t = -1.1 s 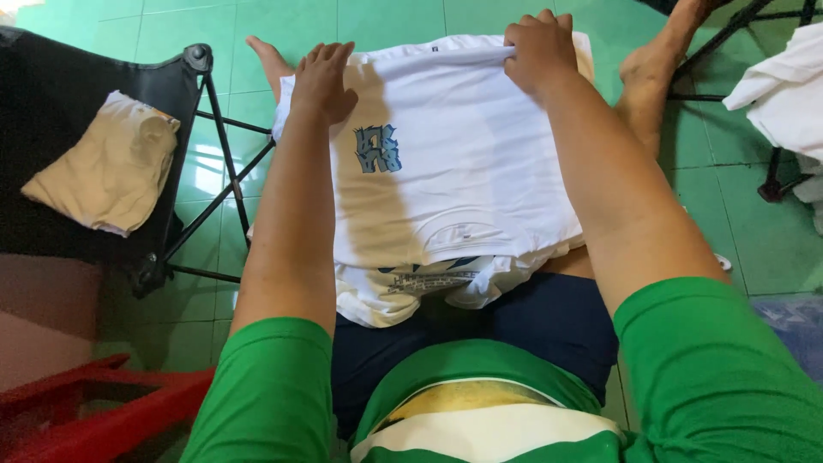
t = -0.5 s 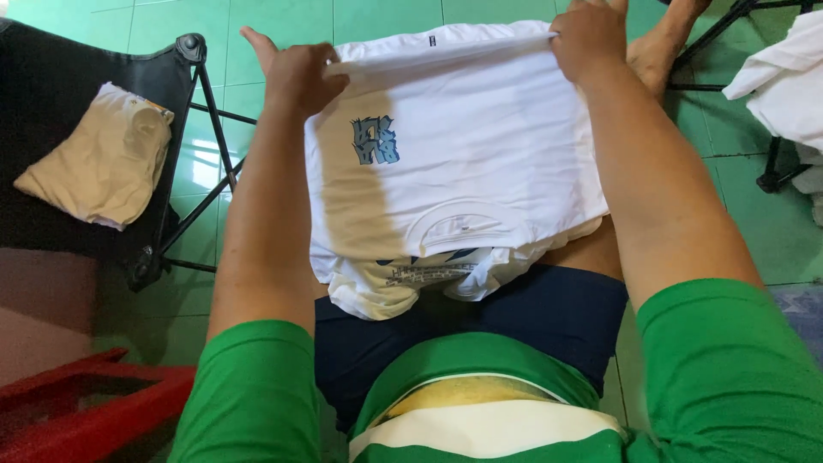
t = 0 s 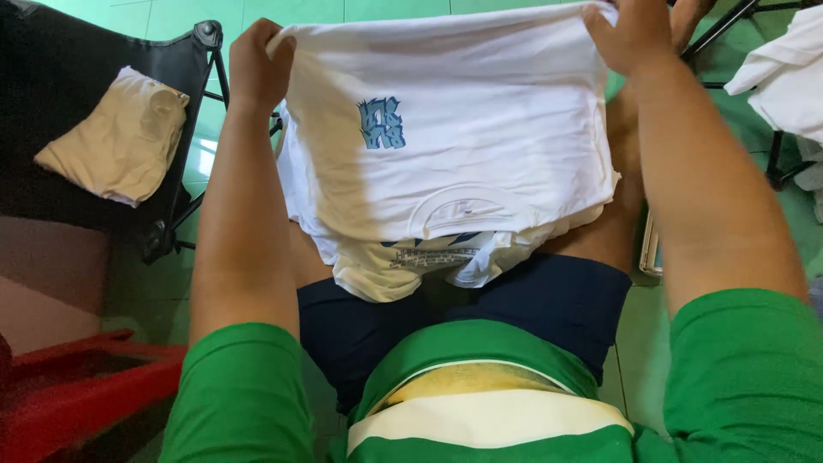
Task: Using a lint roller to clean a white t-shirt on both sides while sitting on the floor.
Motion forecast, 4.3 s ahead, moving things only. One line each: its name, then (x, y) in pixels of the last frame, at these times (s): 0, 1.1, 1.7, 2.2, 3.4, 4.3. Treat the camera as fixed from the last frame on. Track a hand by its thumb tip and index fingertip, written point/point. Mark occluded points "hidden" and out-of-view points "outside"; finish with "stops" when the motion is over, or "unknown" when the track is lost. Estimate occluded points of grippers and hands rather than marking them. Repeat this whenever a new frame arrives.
white t-shirt with small blue chest logo: (447, 131) (443, 159) stops
left hand: (286, 39)/(285, 49) (336, 163)/(333, 159) stops
right hand: (587, 8)/(608, 0) (549, 150)/(553, 141) stops

